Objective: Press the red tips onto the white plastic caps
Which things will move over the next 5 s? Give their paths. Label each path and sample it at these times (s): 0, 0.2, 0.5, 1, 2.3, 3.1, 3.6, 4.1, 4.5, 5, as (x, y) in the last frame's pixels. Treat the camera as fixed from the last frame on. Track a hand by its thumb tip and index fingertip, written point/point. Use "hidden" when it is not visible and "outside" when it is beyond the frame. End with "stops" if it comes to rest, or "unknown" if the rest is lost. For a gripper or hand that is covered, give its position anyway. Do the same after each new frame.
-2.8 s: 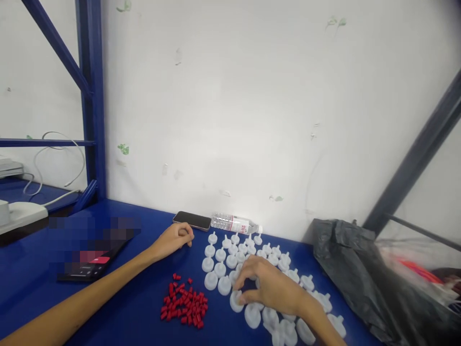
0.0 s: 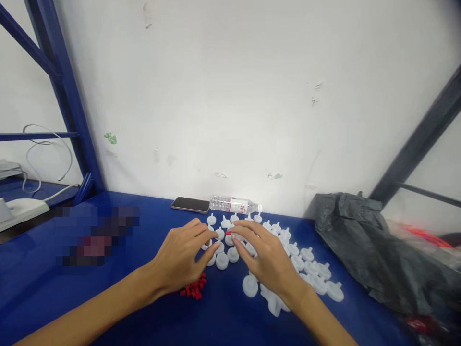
white plastic cap: (237, 237) (243, 240) (233, 271) stops
white plastic cap: (210, 259) (209, 257) (208, 255) (223, 250) (224, 247) (221, 249) (192, 232) (191, 237) stops
white plastic cap: (233, 255) (233, 255) hidden hidden hidden hidden (233, 253) (235, 231) (236, 241) (232, 241)
small red tip: (228, 234) (235, 238) (232, 263) hidden hidden hidden (236, 263) stops
small red tip: hidden hidden hidden hidden (216, 247) (215, 247) (201, 238) (191, 230) stops
small red tip: hidden hidden hidden hidden hidden hidden hidden hidden (183, 256) (209, 233)
left hand: (215, 245)/(216, 244) (212, 252)/(209, 253) (206, 248)/(206, 252) (215, 241)/(214, 243) (216, 248)/(221, 248) (215, 247)/(211, 261) (191, 227)/(187, 232) (184, 247)/(180, 252) (184, 255)/(181, 259) (209, 232)/(210, 237)
right hand: (237, 240)/(227, 231) (238, 241)/(234, 239) (230, 269)/(234, 267) (222, 257)/(220, 240) (224, 257)/(218, 236) (224, 256)/(216, 241) (234, 247)/(232, 246) (241, 240)/(237, 238) (234, 246)/(229, 241) (231, 249)/(222, 237)

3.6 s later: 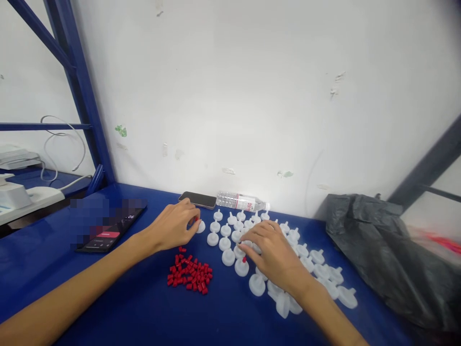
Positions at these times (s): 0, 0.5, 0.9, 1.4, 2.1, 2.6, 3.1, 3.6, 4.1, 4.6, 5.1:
white plastic cap: (240, 250) (243, 228) (243, 238) (239, 237) (235, 241) (230, 246) (219, 211) hidden hidden hidden hidden
white plastic cap: hidden hidden hidden hidden hidden hidden (247, 244) (245, 245) (245, 240) (248, 228) (249, 240)
small red tip: (210, 233) (199, 224) stops
small red tip: hidden hidden (191, 249) (217, 228) (224, 241) (221, 240) hidden hidden hidden hidden hidden
small red tip: hidden hidden hidden hidden hidden hidden hidden hidden hidden (195, 259) (207, 257)
left hand: (199, 221)/(195, 226) (192, 240)/(188, 245) (192, 248)/(189, 252) (217, 227)/(219, 232) (227, 241)/(226, 240) (222, 242)/(218, 252) (210, 211)/(210, 216) (188, 219)/(187, 221) (198, 233)/(194, 237) (194, 257)/(188, 259) (208, 242)/(209, 244)
right hand: (243, 244)/(240, 243) (250, 237)/(246, 235) (243, 242)/(238, 237) (239, 246)/(230, 233) (235, 249)/(231, 231) (231, 255)/(224, 232) (248, 234)/(245, 220) (249, 240)/(246, 241) (249, 237)/(248, 240) (252, 229)/(252, 229) (239, 245)/(245, 234)

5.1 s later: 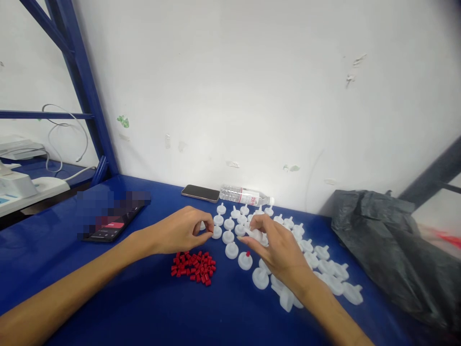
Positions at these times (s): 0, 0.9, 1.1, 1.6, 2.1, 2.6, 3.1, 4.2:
white plastic cap: (253, 234) (243, 249) (240, 237) (235, 245) (204, 206) (201, 215) hidden (202, 214)
small red tip: (210, 250) (233, 247) (227, 233) (226, 241) hidden hidden hidden (203, 209)
left hand: (211, 235)/(212, 236) (229, 246)/(237, 245) (228, 237)/(230, 235) (226, 240)/(227, 247) (202, 203)/(205, 204) (201, 206)/(205, 207) (208, 232)/(211, 236) (224, 237)/(228, 234)
right hand: (242, 238)/(249, 228) (228, 263)/(238, 243) (235, 251)/(235, 226) (232, 254)/(229, 232) (247, 232)/(239, 222) (245, 240)/(235, 230) (243, 240)/(235, 228) (243, 244)/(236, 229)

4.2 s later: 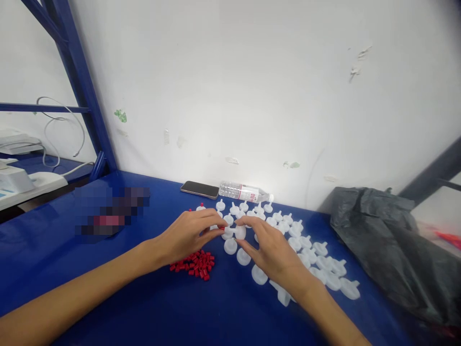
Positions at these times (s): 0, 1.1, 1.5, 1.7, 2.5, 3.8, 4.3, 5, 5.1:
white plastic cap: (240, 232) (237, 228) (246, 222) (243, 231) hidden hidden (244, 236) hidden hidden
white plastic cap: (230, 246) (230, 246) (230, 246) (230, 246) (239, 241) (238, 235) (247, 221) hidden hidden
small red tip: (223, 228) (228, 226) (240, 224) (245, 223) hidden hidden (246, 230) hidden hidden
small red tip: hidden hidden hidden hidden (224, 219) (225, 231) (245, 212) hidden hidden
left hand: (223, 233)/(227, 230) (226, 227)/(227, 231) (216, 249)/(214, 254) (217, 254)/(213, 258) (223, 220)/(225, 222) (223, 229)/(224, 239) (213, 241)/(211, 246) (209, 248)/(210, 252) (212, 244)/(212, 247)
right hand: (241, 240)/(235, 225) (243, 239)/(230, 232) (253, 226)/(241, 219) (248, 230)/(239, 230) (233, 248)/(230, 242) (242, 243)/(232, 237) (255, 226)/(241, 215) (240, 239)/(229, 229) (235, 244)/(224, 232)

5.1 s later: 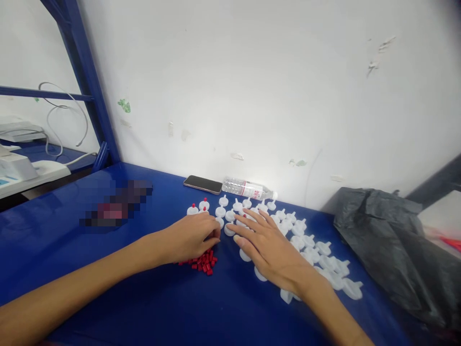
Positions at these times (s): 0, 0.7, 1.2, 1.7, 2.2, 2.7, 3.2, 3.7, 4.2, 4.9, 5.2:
white plastic cap: (230, 230) (236, 229) (239, 227) (240, 231) (237, 227) (232, 235) stops
white plastic cap: (219, 223) (219, 223) (219, 223) (219, 223) (219, 223) (228, 227) (242, 227) (240, 228) (239, 229) (236, 233) (233, 216)
small red tip: hidden hidden hidden hidden hidden hidden hidden (218, 228) (227, 226) (226, 228) (225, 212)
left hand: (215, 239)/(215, 242) (232, 220)/(231, 221) (229, 222)/(231, 226) (226, 224)/(223, 238) (219, 214)/(223, 215) (225, 221)/(225, 225) (210, 241)/(213, 244) (218, 229)/(219, 232) (228, 228)/(231, 225) (228, 225)/(222, 240) (226, 216)/(224, 220)
right hand: (239, 240)/(228, 227) (237, 241)/(228, 238) (244, 236)/(237, 234) (247, 239)/(236, 250) (245, 235)/(227, 226) (233, 241)/(229, 219) (240, 232)/(236, 218) (239, 235)/(234, 218) (239, 234)/(233, 220) (239, 238)/(230, 218) (239, 228)/(235, 207)

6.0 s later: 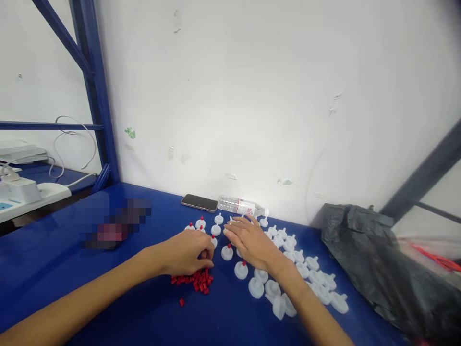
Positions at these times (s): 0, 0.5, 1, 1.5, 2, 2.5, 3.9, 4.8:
left hand: (210, 265)/(208, 265) (216, 243)/(216, 247) (222, 229)/(221, 230) (221, 230)/(220, 231) (218, 232)/(217, 240) (208, 230)/(223, 225) (216, 223)/(217, 225) (202, 251)/(197, 257)
right hand: (228, 233)/(223, 229) (235, 231)/(227, 226) (227, 241)/(224, 231) (226, 240)/(226, 234) (224, 243)/(224, 245) (235, 233)/(223, 228) (229, 236)/(227, 217) (230, 236)/(228, 224)

